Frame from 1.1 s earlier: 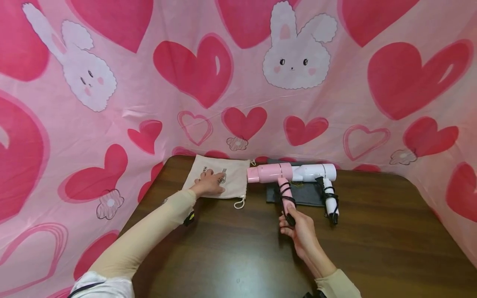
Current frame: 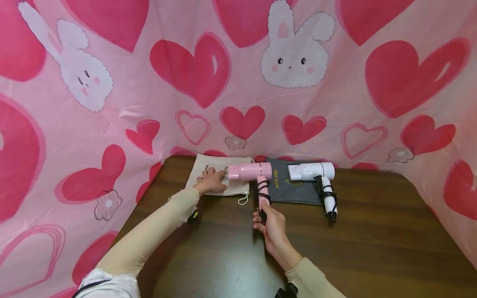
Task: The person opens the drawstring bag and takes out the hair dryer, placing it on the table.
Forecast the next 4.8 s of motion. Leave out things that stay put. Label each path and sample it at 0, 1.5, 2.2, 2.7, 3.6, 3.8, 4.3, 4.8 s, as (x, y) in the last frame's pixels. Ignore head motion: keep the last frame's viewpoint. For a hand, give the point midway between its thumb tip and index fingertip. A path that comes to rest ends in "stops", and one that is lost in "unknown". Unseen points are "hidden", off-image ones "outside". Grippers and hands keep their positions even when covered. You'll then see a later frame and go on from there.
pink hair dryer: (259, 177) (250, 180) stops
right hand: (260, 207) (246, 210) (244, 213) (245, 218) (245, 222) (244, 223) (244, 224) (248, 225)

